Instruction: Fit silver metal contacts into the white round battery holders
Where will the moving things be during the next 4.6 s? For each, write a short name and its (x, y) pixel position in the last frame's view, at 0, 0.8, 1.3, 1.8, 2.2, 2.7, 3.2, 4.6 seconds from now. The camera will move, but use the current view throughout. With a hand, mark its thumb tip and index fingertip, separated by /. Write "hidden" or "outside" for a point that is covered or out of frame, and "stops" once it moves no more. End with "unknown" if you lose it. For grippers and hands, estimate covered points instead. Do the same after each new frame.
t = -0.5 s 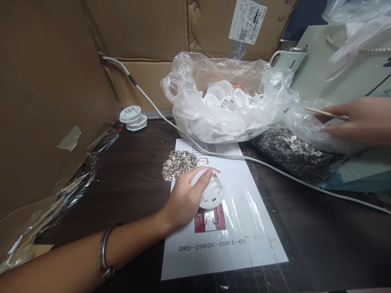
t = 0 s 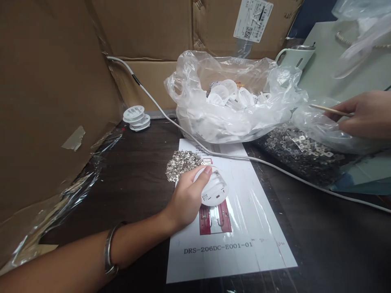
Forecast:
white round battery holder: (211, 186) (208, 181) (210, 180) stops
wooden stick: (316, 135) (263, 179) (260, 174) (255, 174) (254, 178) (258, 178) (255, 180) (256, 176)
silver metal contact: hidden (227, 164) (221, 172) stops
left hand: (213, 167)/(215, 183) (207, 162)/(214, 172) (214, 168)/(217, 166) (220, 173)/(219, 166) (219, 171)/(216, 165) stops

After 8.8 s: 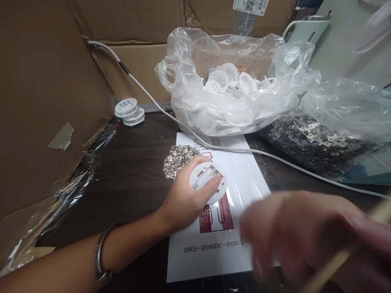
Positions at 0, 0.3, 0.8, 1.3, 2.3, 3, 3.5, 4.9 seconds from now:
wooden stick: hidden (275, 163) (269, 170) (264, 169) (259, 166) (258, 167) (262, 166) (263, 166)

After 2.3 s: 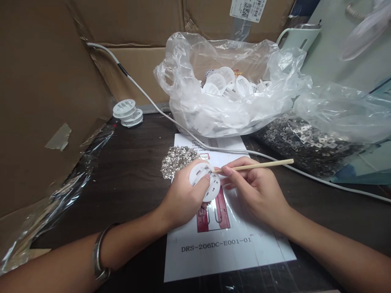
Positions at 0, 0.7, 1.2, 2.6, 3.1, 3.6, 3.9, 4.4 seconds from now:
right hand: (224, 170)/(221, 186) (222, 172)/(218, 185) (227, 170)/(220, 184) (227, 169)/(218, 179) (223, 170)/(216, 176) (223, 168)/(217, 181) (223, 170)/(218, 182) (221, 170)/(215, 179)

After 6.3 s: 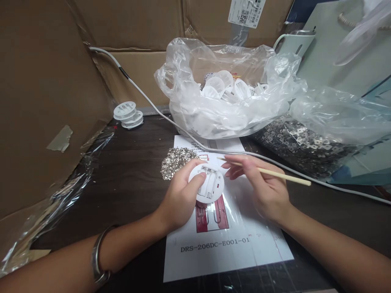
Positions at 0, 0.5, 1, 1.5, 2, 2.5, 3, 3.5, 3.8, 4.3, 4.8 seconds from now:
white round battery holder: (206, 183) (207, 187) (206, 185) (206, 187) (206, 186) (206, 186) (206, 185) (205, 186) (206, 186) (212, 173) (238, 201)
wooden stick: (263, 170) (254, 177) (251, 185) (252, 179) (251, 176) (251, 178) (249, 181) (247, 191) (248, 193) (252, 173) (272, 165)
left hand: (207, 171)/(213, 168) (211, 171)/(221, 170) (210, 171)/(218, 170) (210, 172)/(219, 173) (211, 172)/(219, 172) (212, 172)/(219, 171) (212, 171)/(219, 173) (212, 172)/(219, 176) (213, 172)/(219, 178) (219, 160)/(223, 160) (238, 203)/(242, 203)
right hand: (241, 163)/(225, 157) (222, 175)/(215, 171) (222, 179)/(213, 176) (222, 178)/(211, 175) (221, 175)/(212, 173) (221, 177)/(210, 173) (219, 179)/(211, 177) (220, 184)/(212, 180) (222, 184)/(214, 179) (226, 168)/(219, 164) (252, 155)/(237, 151)

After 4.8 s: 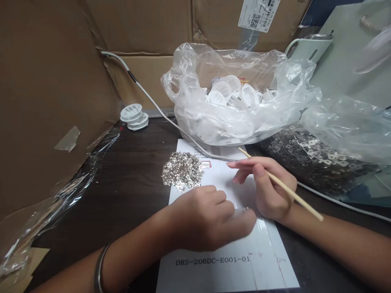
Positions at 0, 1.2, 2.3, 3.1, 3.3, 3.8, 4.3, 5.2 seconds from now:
white round battery holder: (239, 216) (243, 275) (241, 271) (243, 278) (243, 276) (236, 266) (231, 260) (211, 203)
wooden stick: (279, 182) (219, 200) (205, 203) (200, 173) (198, 163) (227, 204) (218, 201) (260, 208)
left hand: (239, 219)/(244, 219) (237, 285)/(248, 279) (241, 279)/(251, 277) (247, 292)/(253, 285) (244, 288)/(252, 285) (237, 271)/(241, 273) (236, 263)/(245, 261) (216, 194)/(228, 194)
right hand: (257, 169)/(241, 163) (196, 200)/(186, 206) (196, 194)/(185, 195) unknown

